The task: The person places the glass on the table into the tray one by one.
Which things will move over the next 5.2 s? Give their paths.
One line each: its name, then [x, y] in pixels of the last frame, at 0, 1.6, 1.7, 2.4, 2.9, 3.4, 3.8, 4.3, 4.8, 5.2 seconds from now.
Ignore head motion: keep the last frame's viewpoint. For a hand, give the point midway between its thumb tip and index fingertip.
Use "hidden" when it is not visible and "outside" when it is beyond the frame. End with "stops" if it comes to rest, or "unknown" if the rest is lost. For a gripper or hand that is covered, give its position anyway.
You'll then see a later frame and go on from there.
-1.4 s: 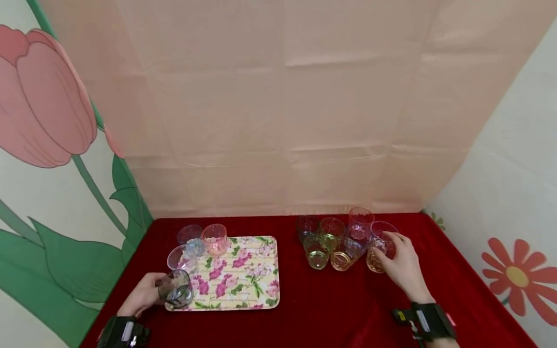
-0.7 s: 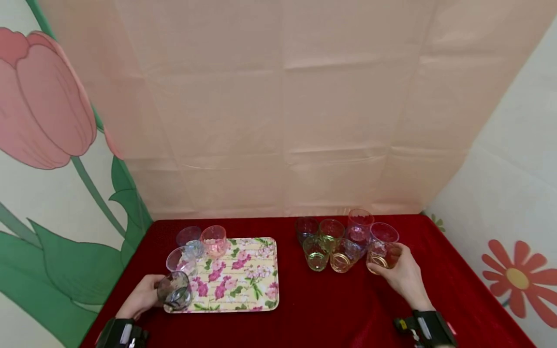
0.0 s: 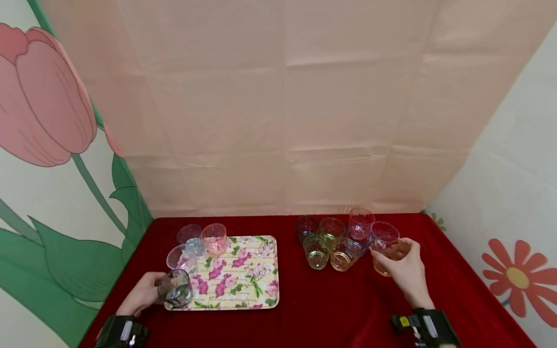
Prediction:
amber glass: [386, 259] [305, 232] [297, 234] [253, 242] [229, 252] [215, 259] [211, 262] stops
right hand: [401, 244] [312, 222] [303, 224] [259, 238] [237, 248] [227, 258] [224, 262] [223, 262] [224, 264] [225, 266]

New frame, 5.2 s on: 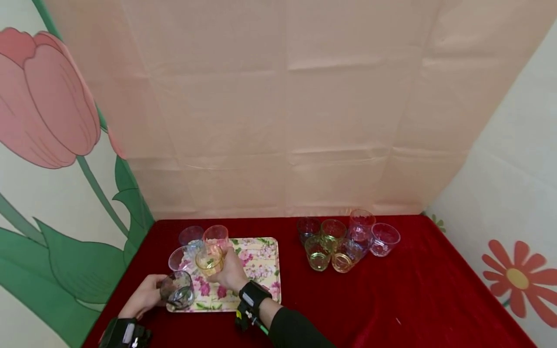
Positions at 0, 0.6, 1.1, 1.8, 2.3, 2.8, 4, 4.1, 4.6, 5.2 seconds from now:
clear pale purple glass: [383, 240] [383, 240] [383, 240] [383, 240] [383, 240] [383, 240] [384, 240] [384, 241] [387, 234] [372, 223]
right hand: [227, 267] [240, 263] [252, 253] [294, 235] [343, 225] [403, 225] [397, 234] [398, 233] [402, 222] [381, 212]

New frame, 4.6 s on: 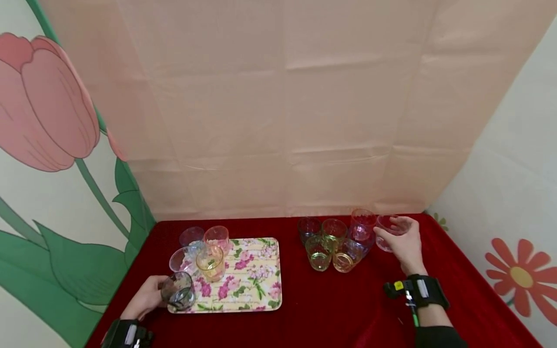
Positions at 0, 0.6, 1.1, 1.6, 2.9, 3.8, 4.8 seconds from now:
clear pale purple glass: [388, 233] [373, 222] [345, 218] [313, 218] [252, 245] [227, 273] [209, 289]
right hand: [403, 221] [382, 211] [352, 208] [321, 208] [260, 242] [234, 274] [222, 290]

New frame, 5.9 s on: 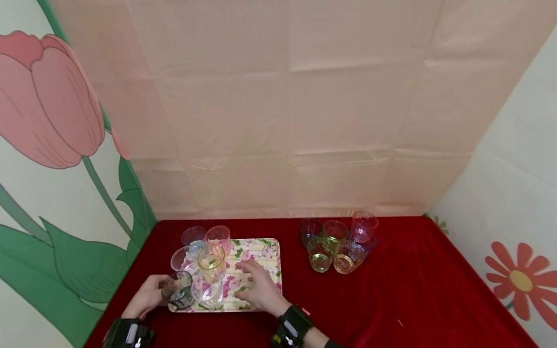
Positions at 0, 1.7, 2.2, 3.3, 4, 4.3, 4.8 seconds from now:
amber glass: [346, 258] [346, 258] [345, 255] [343, 239] [293, 238] [277, 239] [260, 238]
right hand: [249, 279] [353, 247] [354, 254] [352, 227] [303, 229] [284, 234] [267, 236]

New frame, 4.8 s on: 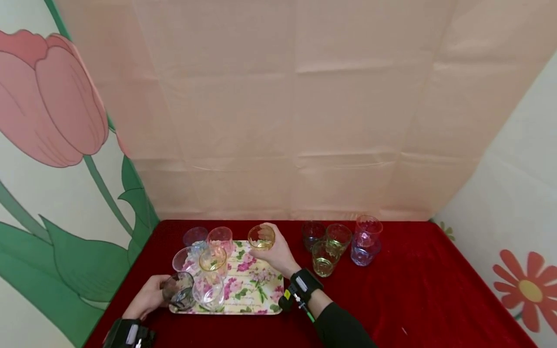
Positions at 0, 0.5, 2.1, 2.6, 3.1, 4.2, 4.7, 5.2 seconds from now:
amber glass: [262, 241] [254, 236] [245, 241] stops
right hand: [269, 238] [263, 231] [256, 238] [263, 241] [268, 242] [319, 237] [337, 238] [337, 246]

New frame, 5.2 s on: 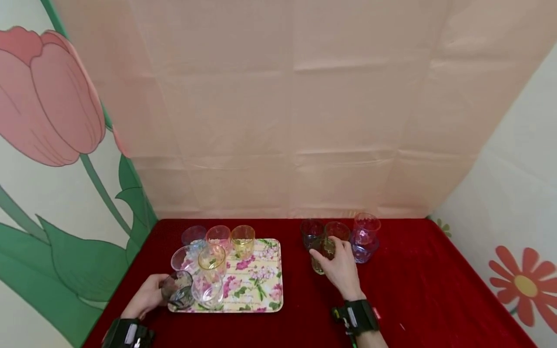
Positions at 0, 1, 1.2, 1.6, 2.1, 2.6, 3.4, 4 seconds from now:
green glass: [323, 256] [319, 257] [314, 257] [303, 255] [278, 252] [254, 254] [239, 263] [239, 261]
right hand: [335, 244] [330, 248] [324, 248] [312, 246] [284, 247] [264, 250] [251, 260] [252, 260]

